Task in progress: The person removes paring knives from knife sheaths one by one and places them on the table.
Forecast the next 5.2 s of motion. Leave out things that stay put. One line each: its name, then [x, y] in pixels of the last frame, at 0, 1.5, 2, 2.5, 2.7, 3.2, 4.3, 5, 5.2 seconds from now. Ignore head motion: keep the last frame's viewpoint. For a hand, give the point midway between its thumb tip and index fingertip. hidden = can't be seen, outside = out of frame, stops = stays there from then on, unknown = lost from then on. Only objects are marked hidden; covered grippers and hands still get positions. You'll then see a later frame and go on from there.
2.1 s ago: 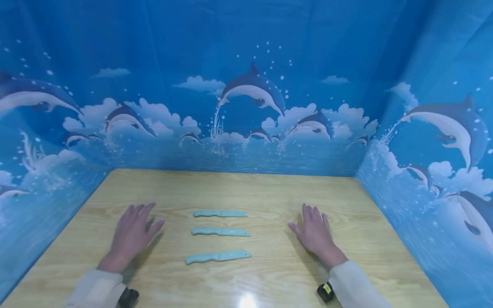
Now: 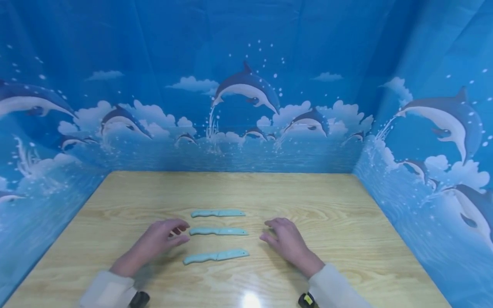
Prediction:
left hand: [188, 234] [199, 243] [203, 250] [202, 257] [201, 258] [200, 262] [201, 266] [203, 263] [204, 262]
right hand: [262, 231] [250, 240] [247, 244] [243, 252] [242, 253] [241, 253] [242, 255] [243, 243] [243, 241]

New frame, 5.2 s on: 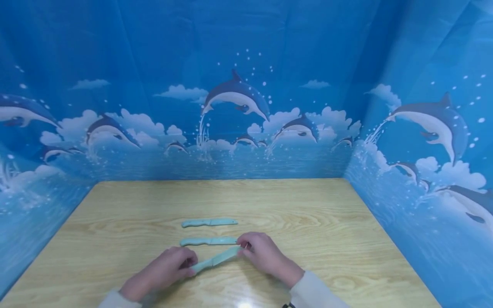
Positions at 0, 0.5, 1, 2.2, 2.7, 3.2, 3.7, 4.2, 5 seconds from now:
mint green paring knife: [204, 265] [205, 265] [210, 261] [226, 263] [229, 256] stops
mint green knife sheath: [227, 254] [226, 251] [230, 243] [234, 232] [233, 226] stops
left hand: [196, 274] [199, 273] [208, 270] [227, 272] [231, 267] stops
right hand: [236, 249] [237, 241] [240, 231] [236, 228] [232, 232] [230, 235] [229, 236] [231, 234] [232, 232]

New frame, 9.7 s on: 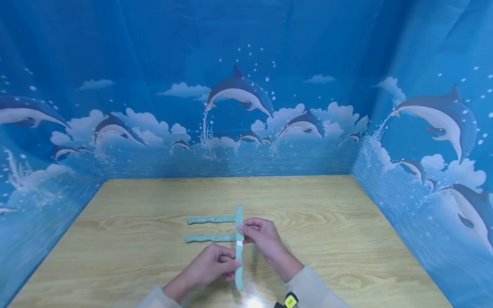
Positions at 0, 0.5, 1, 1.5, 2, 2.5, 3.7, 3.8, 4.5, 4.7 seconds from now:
mint green knife sheath: [240, 222] [240, 221] [241, 221] [242, 220] [243, 219] [243, 217] stops
right hand: [239, 227] [239, 226] [240, 224] [241, 224] [241, 223] [242, 220] stops

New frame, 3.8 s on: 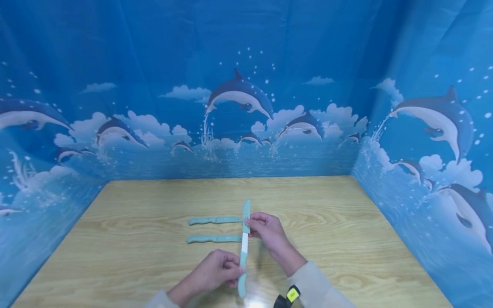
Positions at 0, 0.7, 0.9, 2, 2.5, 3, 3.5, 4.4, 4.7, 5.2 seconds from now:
mint green paring knife: [243, 262] [244, 262] [244, 262] [244, 263] [245, 272] [244, 270] [244, 269] [245, 264] [246, 262] [251, 259]
mint green knife sheath: [246, 216] [247, 216] [247, 215] [249, 213] [260, 203] [273, 203] [277, 204] [286, 214] [287, 217] [285, 222]
left hand: [243, 274] [245, 273] [245, 273] [245, 273] [244, 284] [244, 282] [243, 281] [245, 277] [248, 274] [253, 270]
right hand: [245, 219] [246, 219] [246, 219] [247, 216] [258, 207] [270, 206] [275, 208] [285, 216] [287, 221] [285, 227]

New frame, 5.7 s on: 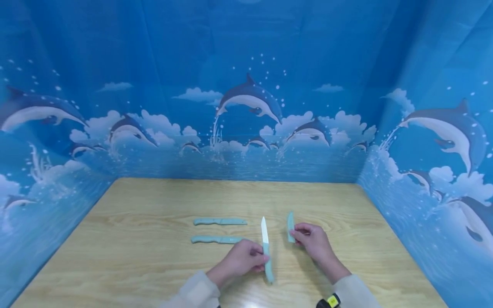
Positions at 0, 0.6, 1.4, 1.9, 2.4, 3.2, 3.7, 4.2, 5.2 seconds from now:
mint green paring knife: [267, 252] [276, 254] [281, 254] [283, 255] [286, 257] stops
mint green knife sheath: [291, 228] [296, 230] [299, 234] [299, 237] [299, 239] stops
left hand: [268, 262] [277, 259] [282, 259] [283, 262] [285, 263] [286, 261] stops
right hand: [290, 232] [297, 233] [301, 237] [301, 240] [302, 243] stops

